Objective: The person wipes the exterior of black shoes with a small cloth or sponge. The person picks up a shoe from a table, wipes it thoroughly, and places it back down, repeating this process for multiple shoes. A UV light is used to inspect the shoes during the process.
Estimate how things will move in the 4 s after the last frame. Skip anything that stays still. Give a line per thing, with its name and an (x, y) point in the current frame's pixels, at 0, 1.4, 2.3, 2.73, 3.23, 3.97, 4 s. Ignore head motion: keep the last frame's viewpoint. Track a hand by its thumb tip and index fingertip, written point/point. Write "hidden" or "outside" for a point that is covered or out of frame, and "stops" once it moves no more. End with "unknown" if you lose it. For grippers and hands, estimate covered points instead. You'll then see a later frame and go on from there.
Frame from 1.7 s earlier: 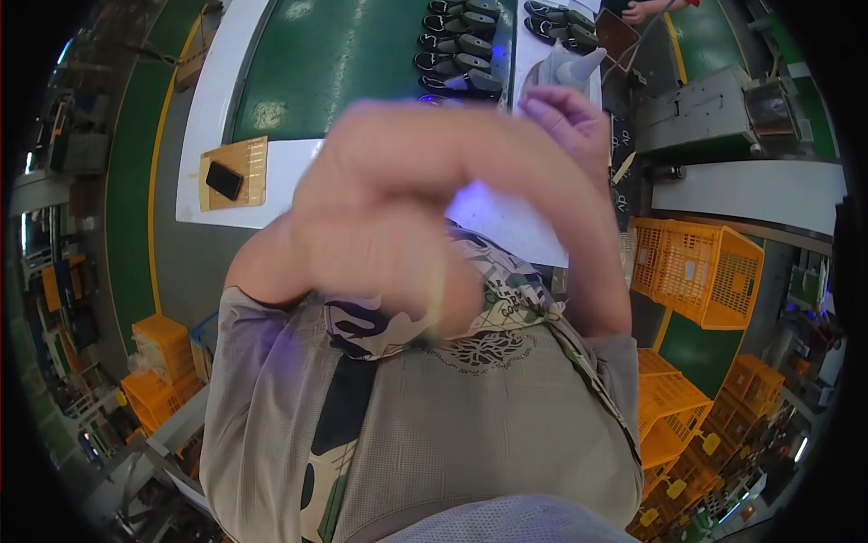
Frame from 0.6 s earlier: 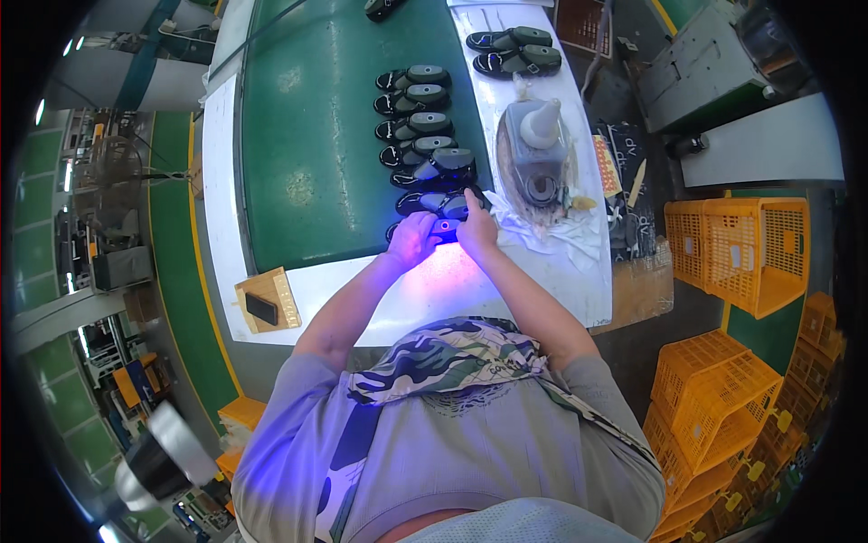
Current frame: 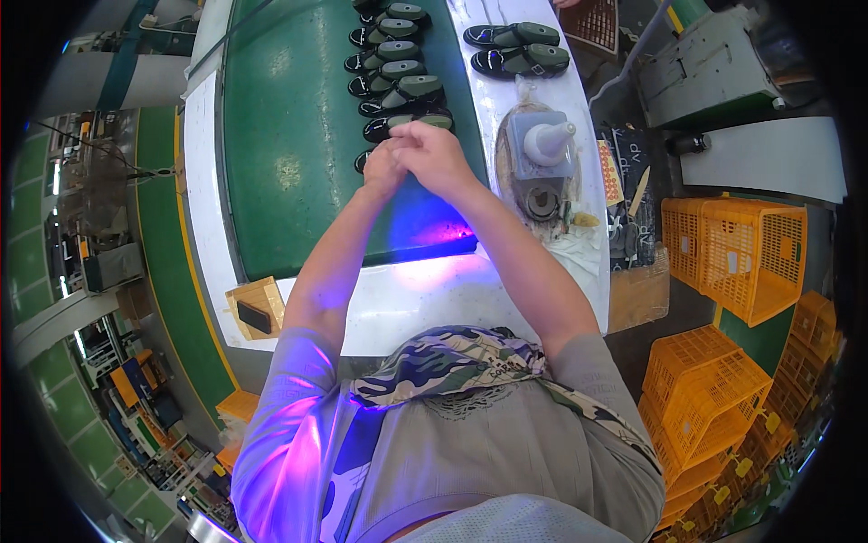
black shoe on green last: (369, 160) (393, 178) (401, 263) (402, 307) (391, 299) (418, 343) (418, 345)
small cloth-wrapped brush: (579, 219) (579, 219) (570, 214) (541, 204) (544, 212) (451, 289) (450, 290)
left hand: (407, 159)/(406, 143) (406, 163)/(404, 168) (387, 263)/(405, 249) (392, 310)/(402, 287) (413, 312)/(397, 282) (423, 326)/(405, 321) (423, 327)/(406, 323)
right hand: (399, 155)/(396, 132) (647, 482)/(608, 456) (572, 211)/(580, 208) (551, 195)/(550, 194) (554, 205)/(553, 201) (459, 275)/(467, 262) (456, 276)/(464, 263)

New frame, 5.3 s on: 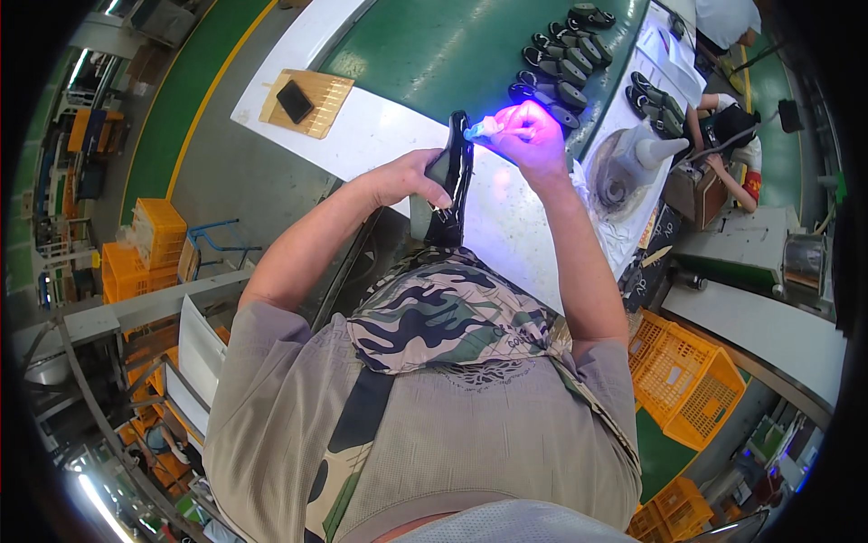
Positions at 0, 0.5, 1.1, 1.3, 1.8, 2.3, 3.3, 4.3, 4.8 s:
black shoe on green last: (446, 181) (360, 158) (273, 183) (271, 197) (206, 349) (247, 459) hidden hidden hidden
black shoe on green last: (545, 105) (545, 105) (545, 105) (545, 105) (545, 105) (545, 105) (545, 105) (518, 132) (487, 89)
small cloth-wrapped brush: (487, 129) (418, 166) (377, 168) (358, 168) (400, 185) (422, 159) (477, 210) (568, 268) (581, 147)
left hand: (444, 205)/(464, 170) (361, 160)/(376, 142) (303, 193)/(277, 161) (309, 209)/(273, 179) (221, 325)/(206, 336) (243, 451)/(249, 452) (245, 323)/(246, 323) (526, 118)/(532, 122) (504, 125)/(512, 91)
right hand: (497, 135)/(510, 133) (417, 170)/(429, 159) (363, 168)/(372, 161) (342, 171)/(351, 164) (395, 182)/(399, 184) (414, 157)/(419, 157) (483, 205)/(489, 209) (581, 274)/(579, 279) (589, 149)/(598, 153)

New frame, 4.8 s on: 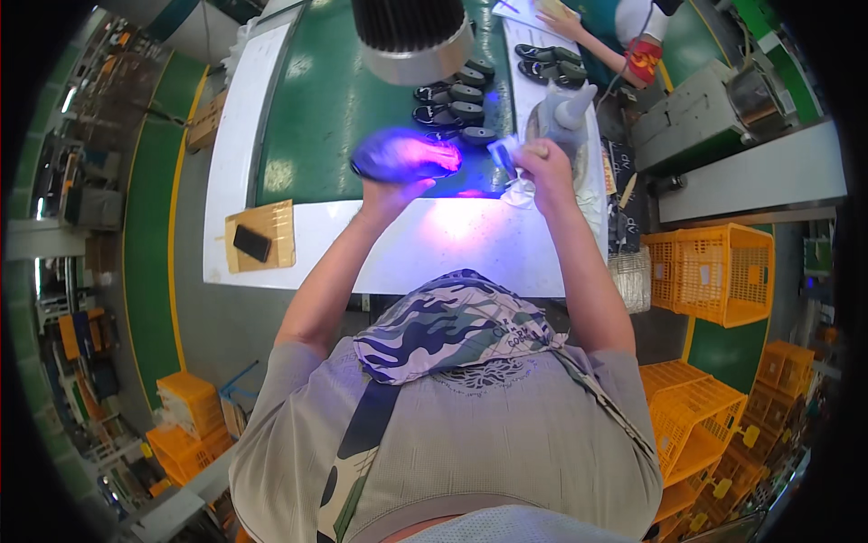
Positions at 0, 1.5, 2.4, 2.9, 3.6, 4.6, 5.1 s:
black shoe on green last: (404, 157) (431, 245) (323, 324) (284, 403) outside hidden hidden
black shoe on green last: (458, 137) (458, 137) (458, 137) (458, 137) (458, 137) (461, 170) (412, 162)
small cloth-wrapped brush: (509, 153) (428, 192) (390, 257) (321, 331) (361, 305) (602, 269) (526, 188)
left hand: (435, 181)/(424, 147) (430, 262)/(422, 226) (350, 308)/(329, 292) (327, 363)/(296, 365) outside (465, 156)/(468, 159) (410, 177)/(418, 150)
right hand: (516, 154)/(525, 153) (440, 186)/(444, 180) (389, 252)/(394, 241) (317, 329)/(318, 317) (357, 299)/(358, 291) (614, 264)/(615, 268) (533, 186)/(541, 185)

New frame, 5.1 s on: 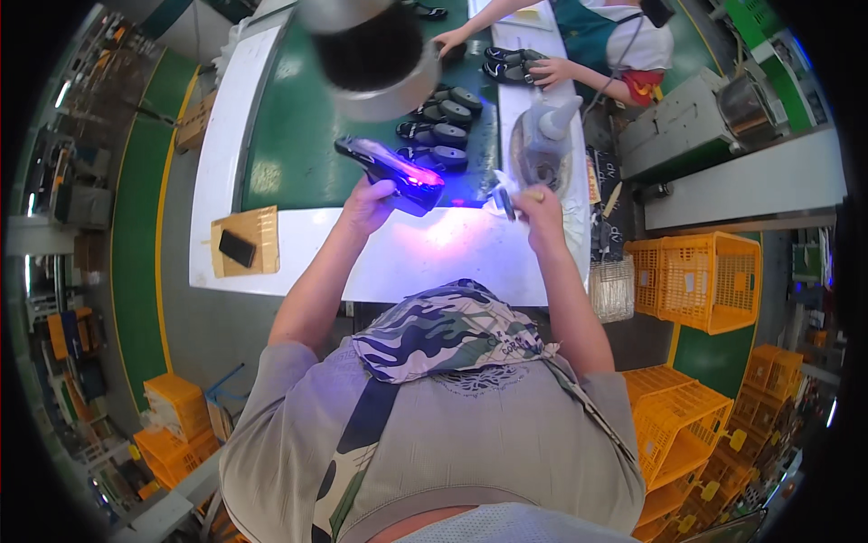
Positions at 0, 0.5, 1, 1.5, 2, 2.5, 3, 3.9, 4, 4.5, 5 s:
black shoe on green last: (392, 175) (358, 230) (389, 207) (418, 211) (420, 245) (404, 249) (366, 277) (249, 459) (251, 488) hidden hidden
black shoe on green last: (434, 159) (434, 159) (434, 159) (434, 159) (434, 159) (434, 159) (434, 159) (434, 159) (434, 159) (434, 159) (445, 193)
small cloth-wrapped brush: (507, 200) (394, 167) (406, 174) (438, 156) (442, 173) (428, 235) (414, 245) (326, 312) (334, 311) (393, 275) (540, 243)
left hand: (391, 188)/(401, 160) (374, 222)/(353, 194) (403, 229)/(392, 192) (418, 248)/(420, 203) (422, 266)/(430, 222) (402, 246)/(409, 229) (349, 279)/(357, 256) (251, 448)/(241, 457) (244, 482)/(244, 493) (258, 430)/(254, 429) (448, 172)/(454, 180)
right hand: (515, 197)/(523, 196) (401, 167)/(410, 162) (409, 172)/(425, 166) (448, 157)/(456, 150) (452, 180)/(462, 171) (439, 232)/(444, 223) (418, 241)/(425, 231) (322, 305)/(324, 295) (330, 305)/(332, 296) (391, 265)/(400, 261) (549, 234)/(554, 237)

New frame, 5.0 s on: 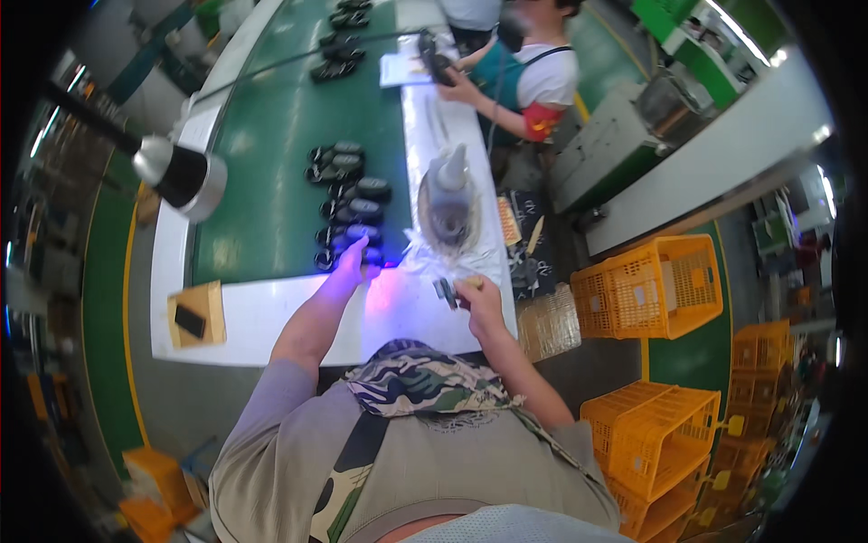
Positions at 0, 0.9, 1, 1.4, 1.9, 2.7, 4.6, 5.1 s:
black shoe on green last: (349, 258) (346, 247) (346, 247) (317, 222) (272, 262) (303, 320) (217, 436) (207, 465)
small cloth-wrapped brush: (449, 292) (457, 330) (456, 328) (434, 300) (378, 239) (327, 258) (264, 371) (265, 381)
left hand: (368, 237)/(376, 244) (375, 226)/(375, 232) (372, 233)/(374, 238) (331, 241)/(336, 234) (312, 274)/(296, 240) (320, 298)/(302, 277) (241, 405)/(244, 387) (245, 424)/(229, 417)
right hand: (456, 282)/(463, 284) (469, 324)/(474, 329) (466, 322)/(471, 327) (442, 293)/(449, 296) (381, 237)/(393, 233) (334, 254)/(342, 247) (267, 370)/(267, 359) (259, 376)/(258, 366)

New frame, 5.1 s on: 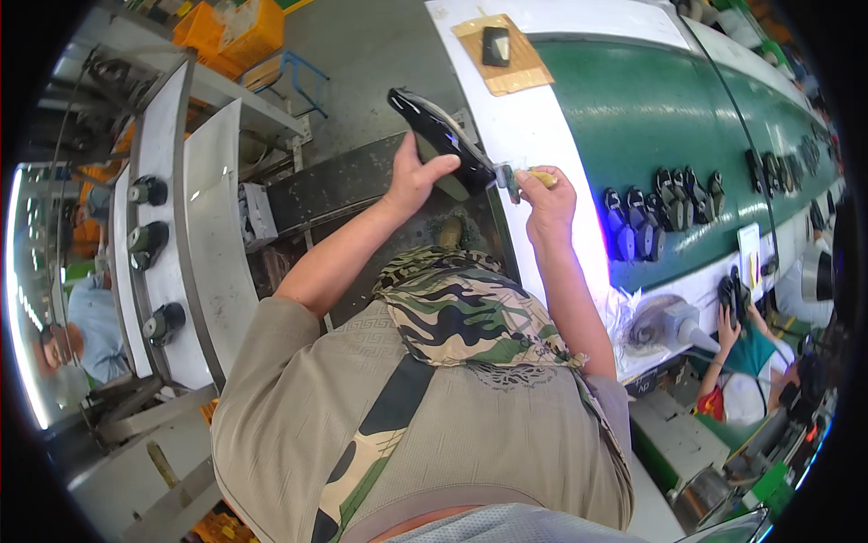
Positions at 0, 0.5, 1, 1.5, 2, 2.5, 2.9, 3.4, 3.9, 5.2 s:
black shoe on green last: (442, 143) (126, 114) (161, 112) (166, 156) hidden hidden hidden hidden hidden hidden
black shoe on green last: (618, 225) (618, 225) (618, 225) (618, 225) (607, 219) (616, 209) (644, 216) (632, 230) (615, 236) (597, 236)
small cloth-wrapped brush: (513, 181) (506, 153) (554, 206) (613, 309) (609, 348) (633, 340) (629, 345) (666, 263) (660, 251) (618, 266)
left hand: (452, 159)/(443, 129) (274, 68)/(259, 66) (167, 98)/(157, 102) (593, 199)/(582, 208) (622, 226)/(614, 230) (622, 220)/(618, 220) (638, 217)/(645, 227) (633, 250)/(662, 230) (610, 246)/(637, 230) (598, 241)/(605, 239)
right hand: (519, 173)/(530, 170) (519, 146)/(525, 145) (565, 202)/(569, 209) (623, 314)/(618, 322) (616, 357)/(611, 359) (639, 348)/(636, 352) (636, 351)/(633, 355) (666, 270)/(672, 275) (664, 258)/(670, 267) (624, 275)/(632, 277)

